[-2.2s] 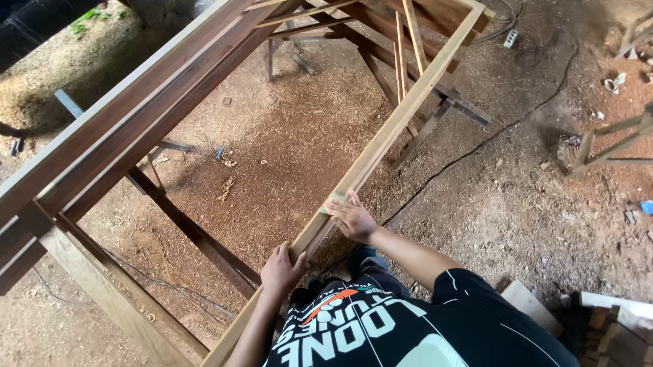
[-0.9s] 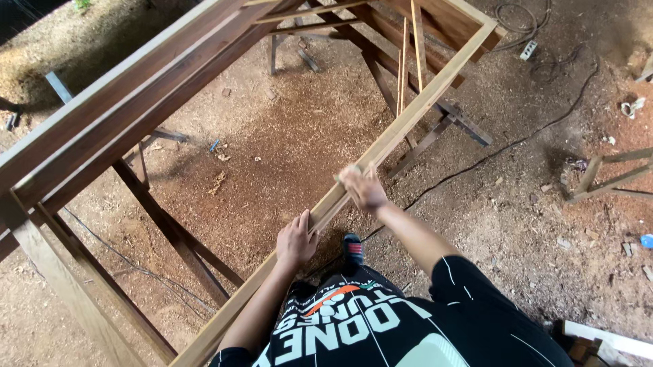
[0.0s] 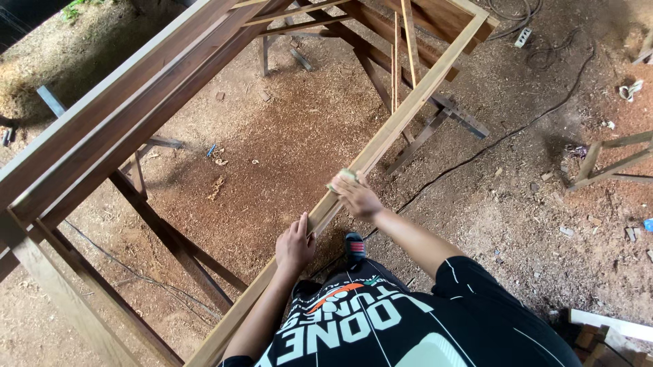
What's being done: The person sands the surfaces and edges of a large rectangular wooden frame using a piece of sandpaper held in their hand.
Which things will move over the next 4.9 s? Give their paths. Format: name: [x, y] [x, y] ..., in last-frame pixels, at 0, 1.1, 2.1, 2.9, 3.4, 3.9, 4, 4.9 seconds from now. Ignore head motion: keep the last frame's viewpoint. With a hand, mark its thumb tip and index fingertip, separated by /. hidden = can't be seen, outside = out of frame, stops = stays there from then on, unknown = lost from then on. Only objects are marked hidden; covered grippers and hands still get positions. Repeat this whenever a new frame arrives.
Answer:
green-backed sandpaper piece: [342, 178] [348, 174] [379, 128] [379, 142] [361, 155] [370, 138] [373, 141] [413, 93]
left hand: [313, 235]/[302, 213] [333, 213]/[314, 189] [337, 196]/[323, 193] [338, 195]/[325, 193] [338, 195]/[325, 196] [337, 196]/[325, 191] [337, 197]/[323, 186] [371, 162]/[358, 142]
right hand: [336, 192]/[330, 183] [344, 184]/[337, 176] [373, 140]/[369, 141] [374, 152]/[370, 152] [357, 168]/[349, 161] [364, 148]/[360, 148] [371, 148]/[365, 147] [407, 96]/[408, 103]

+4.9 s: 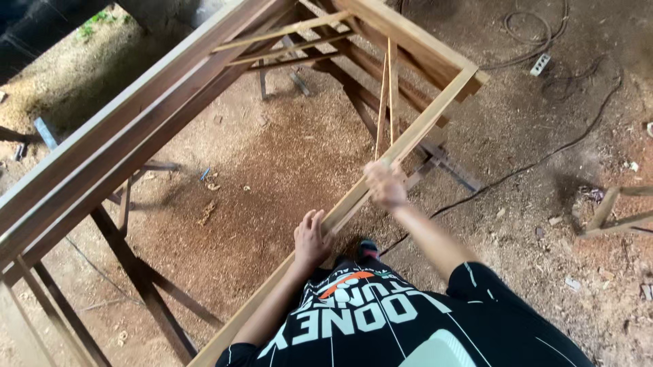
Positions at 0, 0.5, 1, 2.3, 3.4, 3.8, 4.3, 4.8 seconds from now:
green-backed sandpaper piece: [377, 167] [397, 146] [404, 144] [391, 146] [402, 131] [428, 106] [429, 106] [432, 113]
left hand: [332, 232]/[320, 210] [352, 211]/[338, 193] [349, 201]/[337, 197] [351, 201]/[340, 202] [355, 196]/[341, 191] [375, 166]/[361, 161] [379, 158]/[362, 162] [377, 158]/[361, 162]
right hand: [370, 169]/[370, 177] [387, 158]/[381, 148] [399, 154]/[385, 159] [377, 161]/[384, 172] [389, 138]/[391, 147] [420, 117]/[416, 113] [426, 114]/[420, 117] [424, 116]/[423, 121]

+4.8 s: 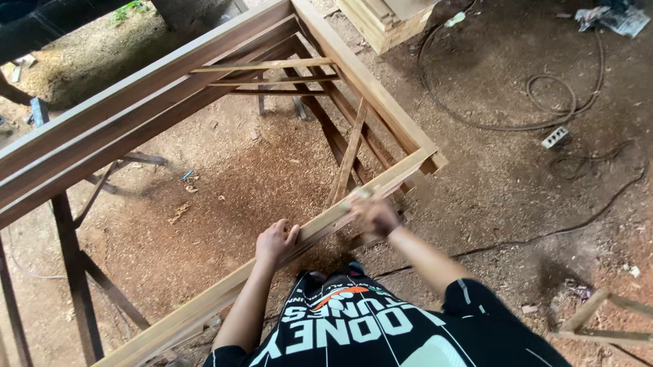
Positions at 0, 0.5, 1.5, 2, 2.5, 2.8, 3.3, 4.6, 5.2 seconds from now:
green-backed sandpaper piece: [358, 195] [342, 200] [348, 194] [366, 175] [392, 159] [414, 144] [420, 147] [417, 134] [399, 114]
left hand: [297, 226]/[286, 223] [302, 233]/[291, 231] [301, 232]/[292, 225] [352, 192]/[342, 177] [360, 177]/[352, 183] [361, 175]/[350, 185] [360, 176]/[347, 182] stops
right hand: [349, 196]/[348, 200] [337, 210]/[334, 201] [345, 204]/[342, 194] [359, 185]/[354, 177] [388, 170]/[381, 162] [405, 149]/[401, 153] [416, 147]/[414, 151] [408, 143]/[408, 136] [395, 123]/[393, 118]

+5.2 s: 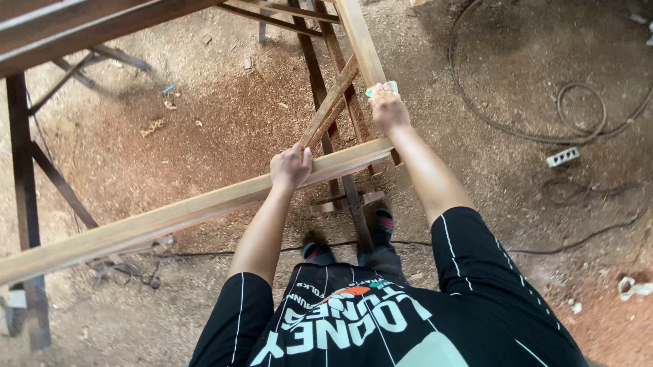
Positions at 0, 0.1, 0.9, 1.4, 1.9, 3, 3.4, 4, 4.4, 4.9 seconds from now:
green-backed sandpaper piece: [382, 91] [381, 91] [385, 103] [385, 100] [376, 67] [388, 111] [386, 97] [413, 96] [404, 89] [396, 88]
left hand: [306, 149]/[302, 154] [306, 149]/[301, 155] [306, 149]/[301, 153] [304, 149]/[299, 149] [304, 147]/[299, 151] [307, 146]/[302, 151] [360, 132]/[357, 132] stops
right hand: [373, 100]/[375, 94] [374, 104]/[374, 96] [377, 106]/[375, 108] [378, 103]/[376, 105] [369, 75]/[366, 72] [389, 113]/[385, 111] [378, 108]/[377, 97] [423, 91]/[414, 86] [415, 91]/[409, 80] [404, 81]/[401, 81]

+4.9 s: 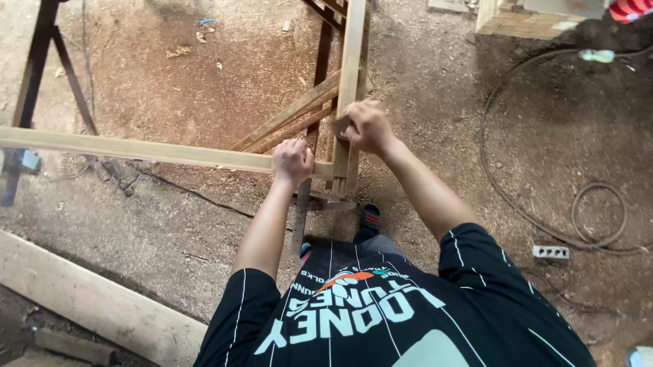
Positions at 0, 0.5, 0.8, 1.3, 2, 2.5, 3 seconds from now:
green-backed sandpaper piece: [345, 125] [341, 129] [348, 119] [349, 110] [353, 86] [354, 90] [357, 92]
right hand: [355, 122]/[352, 121] [348, 147]/[336, 134] [347, 128]/[334, 126] [354, 131]/[337, 126] [341, 105]/[340, 98] [343, 115]/[339, 106] [346, 114]/[344, 102]

